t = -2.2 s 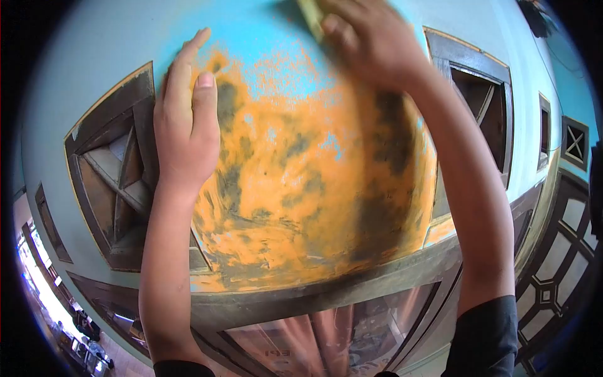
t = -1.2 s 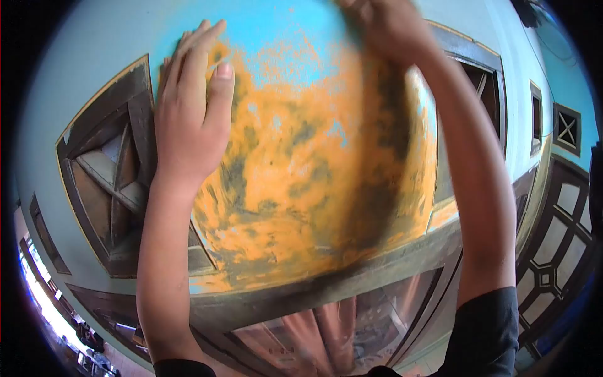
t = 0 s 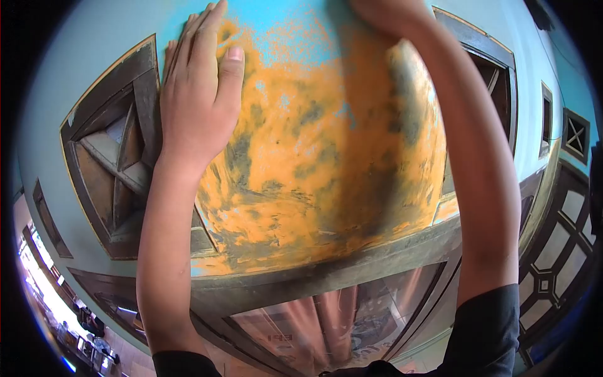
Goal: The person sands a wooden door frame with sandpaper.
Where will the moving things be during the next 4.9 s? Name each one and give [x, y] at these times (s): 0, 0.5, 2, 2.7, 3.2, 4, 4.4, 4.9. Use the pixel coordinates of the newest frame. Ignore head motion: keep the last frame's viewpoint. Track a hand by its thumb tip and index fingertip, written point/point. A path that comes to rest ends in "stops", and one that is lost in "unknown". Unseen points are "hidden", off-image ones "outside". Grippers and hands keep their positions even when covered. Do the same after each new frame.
folded yellow-green sandpaper: [314, 17] [310, 46] [313, 237] [344, 191] [367, 155] [424, 208] [347, 230] [353, 169]
left hand: [236, 47]/[220, 5] [237, 48]/[225, 7] [271, 276]/[250, 241] [279, 267]/[255, 229] [285, 246]/[263, 206] [262, 282]/[248, 260] [285, 279]/[280, 255] [261, 278]/[247, 257]
right hand: outside [299, 92]/[263, 54] [307, 263]/[295, 239] [327, 240]/[312, 192] [342, 201]/[338, 155] [400, 227]/[407, 203] [332, 271]/[328, 237] [325, 203]/[319, 164]

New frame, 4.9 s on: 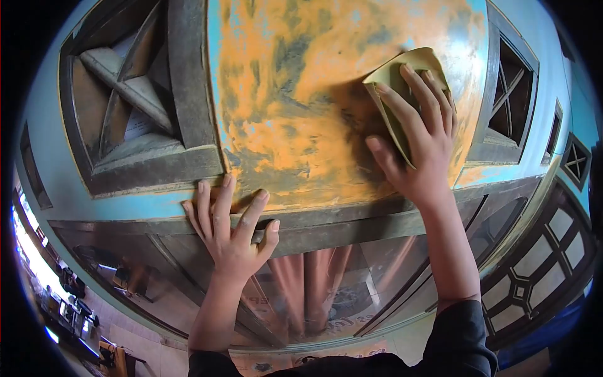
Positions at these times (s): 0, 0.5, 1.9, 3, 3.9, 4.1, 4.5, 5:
folded yellow-green sandpaper: [410, 102] [284, 142] [356, 140] [474, 176] [499, 176] [484, 183] [511, 178] [428, 173]
left hand: [274, 222]/[261, 193] [258, 225]/[239, 190] [261, 232]/[237, 196] [387, 170]/[398, 117] [437, 187]/[445, 144] [440, 187]/[447, 145] [440, 187]/[445, 144] [435, 250]/[454, 219]
right hand: [369, 135]/[378, 88] [294, 178]/[259, 134] [346, 183]/[329, 142] [440, 199]/[460, 172] [473, 197]/[488, 172] [465, 203]/[477, 177] [489, 189]/[501, 169] [420, 214]/[419, 207]

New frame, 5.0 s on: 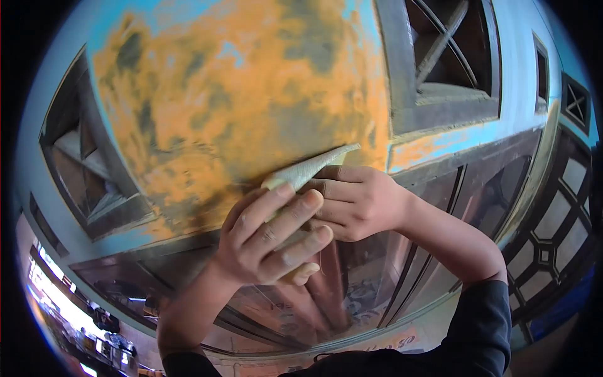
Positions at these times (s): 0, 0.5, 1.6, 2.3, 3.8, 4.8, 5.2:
folded yellow-green sandpaper: [306, 172] [240, 183] [198, 178] [141, 106] [121, 151] [145, 162] [193, 186]
left hand: [318, 263]/[327, 227] [291, 263]/[287, 186] [258, 199]/[204, 134] [211, 115]/[168, 53] [169, 147]/[139, 102] [206, 168]/[191, 122] [237, 195]/[215, 151]
right hand: [324, 216]/[318, 209] [301, 214]/[298, 209] [261, 196]/[255, 175] [327, 129]/[323, 98] [328, 145]/[325, 111] [335, 187]/[330, 157] [336, 197]/[332, 168]

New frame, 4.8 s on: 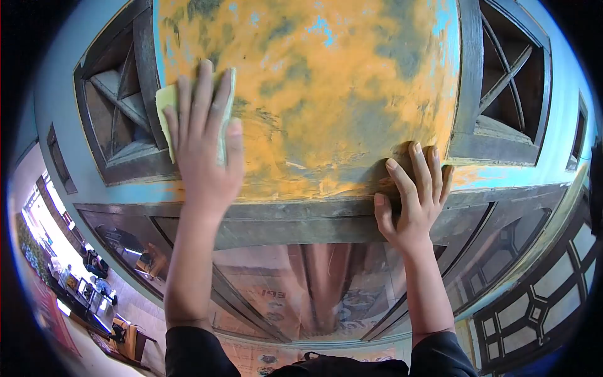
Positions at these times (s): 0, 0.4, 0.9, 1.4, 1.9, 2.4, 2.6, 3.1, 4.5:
folded yellow-green sandpaper: [196, 115] [243, 154] [282, 163] [290, 176] [212, 168] [144, 199] [171, 202] [145, 205] [128, 198]
left hand: [262, 139]/[260, 87] [287, 175]/[277, 124] [314, 190]/[322, 145] [321, 199]/[337, 161] [254, 181]/[248, 139] [171, 200]/[155, 178] [194, 216]/[179, 187] [168, 212]/[158, 188] [146, 206]/[138, 183]
right hand: [381, 191]/[386, 161] [379, 202]/[384, 173] [374, 211]/[382, 181] [369, 212]/[381, 184] [373, 210]/[390, 183] [364, 212]/[394, 181] [350, 212]/[388, 180] [315, 215]/[350, 186] [231, 201]/[240, 169]

